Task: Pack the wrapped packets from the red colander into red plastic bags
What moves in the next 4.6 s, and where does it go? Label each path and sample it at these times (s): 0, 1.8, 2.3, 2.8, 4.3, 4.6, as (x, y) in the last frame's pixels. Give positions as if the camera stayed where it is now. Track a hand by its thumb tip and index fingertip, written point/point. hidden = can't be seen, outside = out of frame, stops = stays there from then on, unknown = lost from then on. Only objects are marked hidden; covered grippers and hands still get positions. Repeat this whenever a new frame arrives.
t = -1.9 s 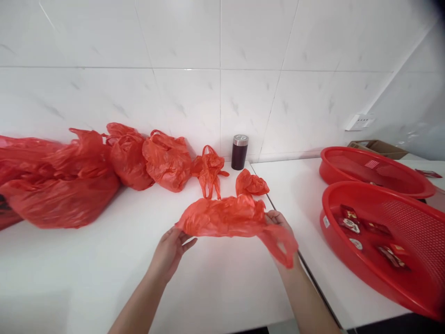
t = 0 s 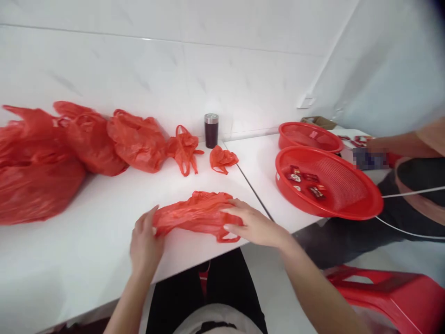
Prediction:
red plastic bag: (198, 215) (201, 228) (213, 233) (206, 228) (202, 218) (197, 221)
red plastic colander: (327, 184) (279, 174) (277, 173) (297, 133) stops
bunch of wrapped packets: (306, 183) (284, 189) (281, 189) (283, 177) (209, 213) (207, 214)
left hand: (164, 228)/(160, 209) (150, 225)/(155, 217) (162, 224)/(166, 216) (154, 221)/(157, 211) (165, 244)/(167, 234) (167, 235)/(164, 222)
right hand: (233, 220)/(221, 205) (282, 201)/(272, 184) (279, 196)/(273, 186) (279, 184)/(279, 179) (270, 182)/(269, 180) (221, 198)/(217, 192)

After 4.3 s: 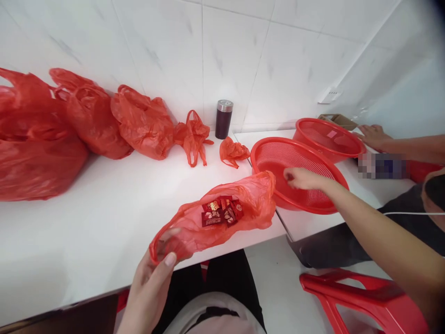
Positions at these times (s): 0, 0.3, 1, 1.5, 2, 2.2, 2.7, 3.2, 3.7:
red plastic bag: (216, 218) (211, 222) (206, 227) (178, 223) (174, 218) (182, 220) (190, 216) (185, 202) (191, 190)
bunch of wrapped packets: (221, 212) (221, 214) (189, 228) hidden hidden hidden hidden hidden hidden
left hand: (175, 246)/(176, 233) (179, 238)/(175, 221) unknown
right hand: (285, 183)/(285, 181) (241, 199)/(235, 192) (267, 135)/(269, 127) (178, 144)/(174, 143) (193, 184)/(193, 179) (200, 157)/(185, 157) (195, 175)/(199, 187) (192, 195)/(204, 187) (210, 178)/(214, 177)

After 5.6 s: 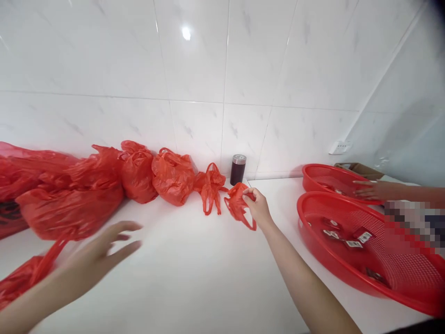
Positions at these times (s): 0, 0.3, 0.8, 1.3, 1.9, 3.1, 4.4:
red plastic bag: (238, 201) (238, 230) (220, 244) (229, 262) (242, 306) (240, 309) (228, 281)
red plastic colander: (372, 250) (372, 250) (372, 250) (372, 250) (331, 247) (301, 245) (300, 216)
bunch of wrapped packets: (349, 240) (349, 240) (349, 240) (349, 240) (349, 240) (292, 260) (220, 277)
left hand: (159, 238)/(157, 225) (225, 233)/(225, 229) (193, 255)/(192, 242) (183, 270)/(178, 253) (186, 280)/(182, 303) (191, 296)/(186, 305) (178, 289)/(182, 269)
right hand: (245, 197)/(243, 196) (252, 214)/(256, 212) (252, 231)/(253, 230) (251, 259)/(244, 242) (282, 230)/(279, 207) (294, 277)/(284, 259) (270, 254)/(262, 248)

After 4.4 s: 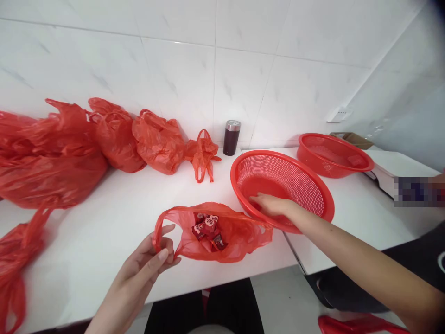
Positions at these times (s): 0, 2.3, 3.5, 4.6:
red plastic bag: (217, 234) (209, 215) (213, 223) (196, 253)
left hand: (168, 243)/(173, 226) (121, 193)/(128, 185) (177, 243)/(185, 227) (218, 200)/(212, 217)
right hand: (258, 212)/(251, 208) (259, 174)/(252, 176) (276, 189)/(268, 184) (200, 177)/(180, 168)

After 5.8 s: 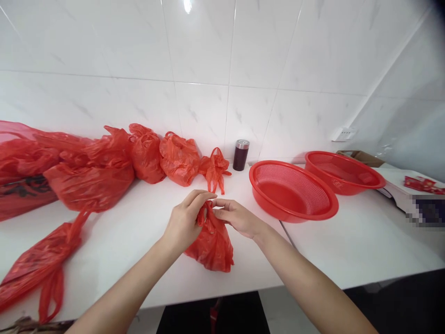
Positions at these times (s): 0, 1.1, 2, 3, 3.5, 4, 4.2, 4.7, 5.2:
red plastic bag: (210, 241) (209, 235) (202, 227) outside (26, 260) (28, 244) stops
red plastic bag: (216, 168) (216, 168) (216, 168) (216, 168) (216, 168) (216, 168) (217, 167) (210, 211) (217, 233)
left hand: (200, 211)/(215, 198) (190, 212)/(191, 218) (172, 209)/(173, 212) outside (52, 267)/(29, 247) (150, 224)/(148, 203) (195, 219)/(193, 205) (198, 207)/(200, 201) (208, 223)/(200, 212)
right hand: (211, 210)/(207, 212) (228, 221)/(226, 222) (226, 222)/(231, 208) (235, 218)/(234, 217) (234, 219)/(233, 218) (211, 194)/(210, 186) (206, 187)/(207, 181) (208, 239)/(202, 242) (223, 247)/(221, 253)

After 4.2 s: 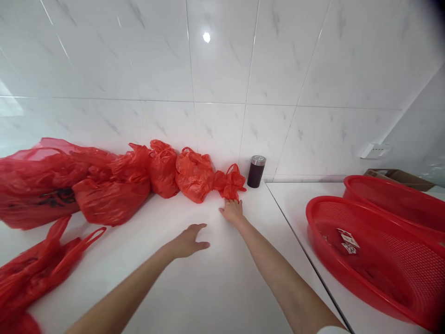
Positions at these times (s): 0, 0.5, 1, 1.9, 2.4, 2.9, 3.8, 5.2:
red plastic bag: (232, 184) (226, 237) (233, 264) (231, 243) (236, 252) (236, 284) (233, 295) outside
red plastic colander: (379, 260) (379, 260) (379, 260) (379, 260) (379, 260) (379, 260) (379, 260) (321, 245)
bunch of wrapped packets: (349, 243) (349, 243) (349, 243) (349, 243) (349, 243) (349, 243) (349, 243) (295, 247)
left hand: (209, 243)/(206, 225) (214, 231)/(215, 223) (223, 250)/(214, 234) (182, 250)/(183, 238) (223, 278)/(226, 263) (203, 289)/(197, 285) (195, 299)/(203, 265) (197, 292)/(203, 273)
right hand: (220, 205)/(222, 198) (225, 275)/(218, 278) (242, 287)/(240, 294) (272, 266)/(264, 245) (262, 266)/(262, 258) (282, 272)/(276, 243) (331, 262)/(328, 241) (303, 270)/(291, 235)

